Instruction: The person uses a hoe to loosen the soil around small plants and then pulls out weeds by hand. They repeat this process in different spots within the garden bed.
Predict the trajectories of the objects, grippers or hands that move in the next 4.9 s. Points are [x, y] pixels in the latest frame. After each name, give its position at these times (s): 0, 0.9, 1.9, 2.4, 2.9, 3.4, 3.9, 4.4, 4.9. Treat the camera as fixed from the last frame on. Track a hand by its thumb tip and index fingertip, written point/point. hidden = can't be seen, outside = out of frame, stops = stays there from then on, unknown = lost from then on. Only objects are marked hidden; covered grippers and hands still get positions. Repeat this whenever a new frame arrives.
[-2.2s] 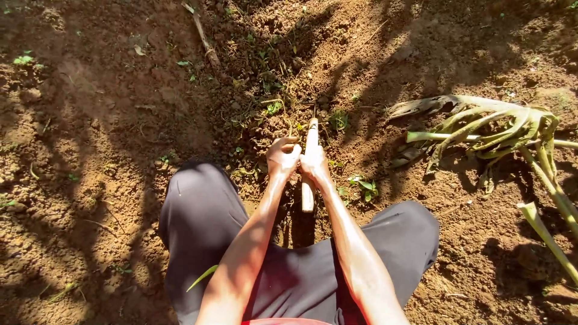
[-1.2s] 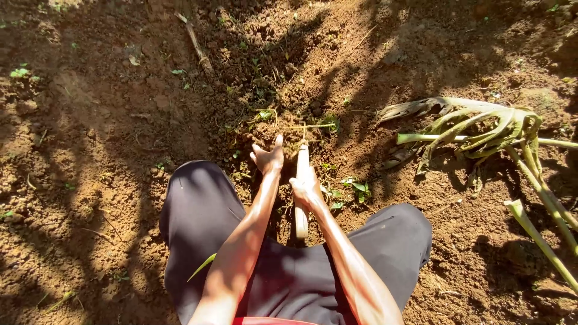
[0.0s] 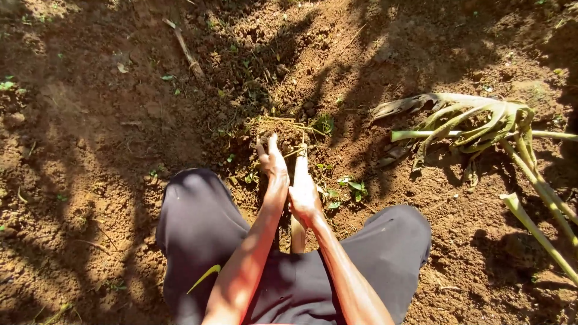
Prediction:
small hoe with wooden handle: [301, 185] [302, 181] [295, 140] [283, 165] [286, 167] [290, 170] [296, 167] [295, 180] [301, 178]
clump of weeds and soil: [271, 137] [270, 141] [259, 140] [262, 132] [268, 125] [271, 131] [270, 135] [275, 140] [276, 141]
left hand: [254, 176]/[252, 150] [250, 146]/[241, 153] [233, 139]/[220, 142] [246, 130]/[238, 128] [283, 134]/[270, 130] [262, 116]/[244, 113] [237, 148]/[232, 162] [263, 150]/[256, 155] [261, 144]/[256, 159]
right hand: [291, 180]/[300, 162] [296, 191]/[305, 179] [286, 145]/[291, 143] [273, 169]/[283, 160] [273, 175]/[285, 168] [278, 176]/[289, 171] [285, 173]/[290, 171] [287, 192]/[294, 177] [298, 192]/[306, 178]

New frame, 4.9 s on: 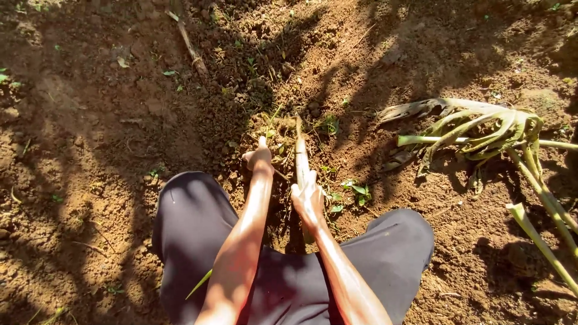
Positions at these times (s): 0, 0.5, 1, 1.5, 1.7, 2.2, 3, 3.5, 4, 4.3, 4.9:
small hoe with wooden handle: [303, 174] [310, 183] [301, 185] [299, 182] [298, 188] [294, 191] [320, 234] outside outside hidden hidden
clump of weeds and soil: [278, 135] [289, 144] [285, 139] [278, 134] [275, 136] [274, 135] [308, 76] outside outside hidden hidden
left hand: [262, 138]/[256, 153] [263, 132]/[246, 152] [268, 129]/[254, 148] [284, 137]/[254, 150] [279, 144]/[256, 156] [276, 141]/[252, 156] [322, 90]/[250, 138] unknown
right hand: [299, 189]/[307, 175] [294, 190]/[305, 186] [287, 198]/[296, 189] [282, 192]/[300, 184] [283, 194]/[295, 187] [289, 194]/[290, 192] [321, 264]/[327, 221] outside unknown

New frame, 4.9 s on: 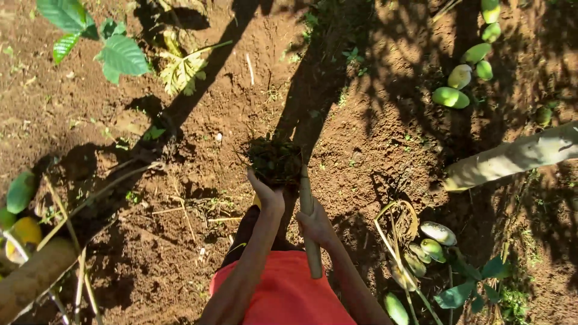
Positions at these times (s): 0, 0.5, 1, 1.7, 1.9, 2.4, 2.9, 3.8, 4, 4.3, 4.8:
small hoe with wooden handle: [307, 204] [325, 119] [367, 56] outside outside outside outside outside outside outside outside
clump of weeds and soil: [275, 161] [305, 75] [352, 14] outside outside outside outside outside outside outside outside
left hand: [247, 166]/[263, 160] [279, 80]/[292, 84] [329, 7]/[339, 12] outside outside outside outside outside outside outside outside
right hand: [298, 217]/[300, 208] [312, 131]/[317, 127] [358, 58]/[359, 55] outside outside outside outside outside outside outside outside

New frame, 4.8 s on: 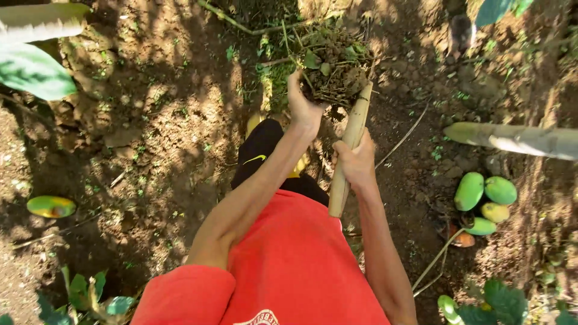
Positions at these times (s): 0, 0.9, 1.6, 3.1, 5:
small hoe with wooden handle: [353, 134] outside outside outside [329, 54]
clump of weeds and soil: [332, 65] outside outside stops
left hand: [300, 68]/[310, 67] outside outside outside outside
right hand: [338, 143]/[344, 132] outside outside outside [323, 42]/[327, 61]

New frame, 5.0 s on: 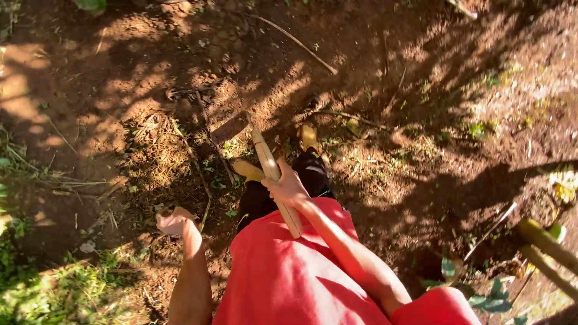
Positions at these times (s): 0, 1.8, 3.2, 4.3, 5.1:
small hoe with wooden handle: [268, 167] [479, 175] outside outside outside
left hand: [166, 223]/[166, 209] [364, 97]/[361, 95] [550, 76]/[540, 81] outside outside
right hand: [264, 178]/[271, 166] [479, 167]/[477, 168] outside outside outside

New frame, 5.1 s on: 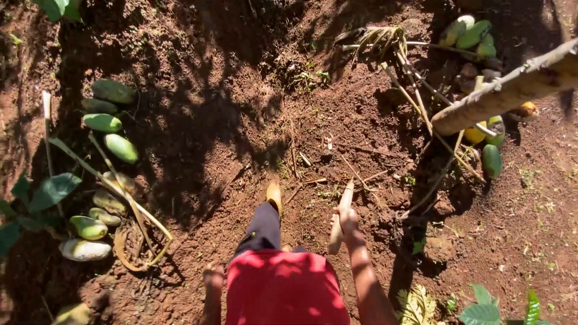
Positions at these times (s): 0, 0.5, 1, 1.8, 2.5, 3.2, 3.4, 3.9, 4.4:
small hoe with wooden handle: [343, 209] [342, 120] [320, 55] [282, 47] [304, 63] [291, 79] [273, 86] [282, 64] [260, 84]
small heap of loose weeds and dirt: [303, 78] [303, 78] [303, 78] [303, 78] [303, 78] [288, 69] [288, 64] [285, 55] [287, 59]
left hand: [209, 254]/[216, 254] [227, 132]/[220, 129] [262, 37]/[256, 36] [255, 39]/[256, 35] [265, 51]/[267, 48] [267, 51]/[268, 46] [267, 45]/[267, 40] [265, 43]/[265, 39] [269, 47]/[265, 42]
right hand: [336, 205]/[336, 209] [334, 115]/[336, 124] [310, 58]/[314, 60] [275, 48]/[279, 50] [295, 60]/[299, 65] [283, 72]/[280, 77] [267, 83]/[264, 87] [277, 65]/[277, 68] [255, 83]/[255, 84]

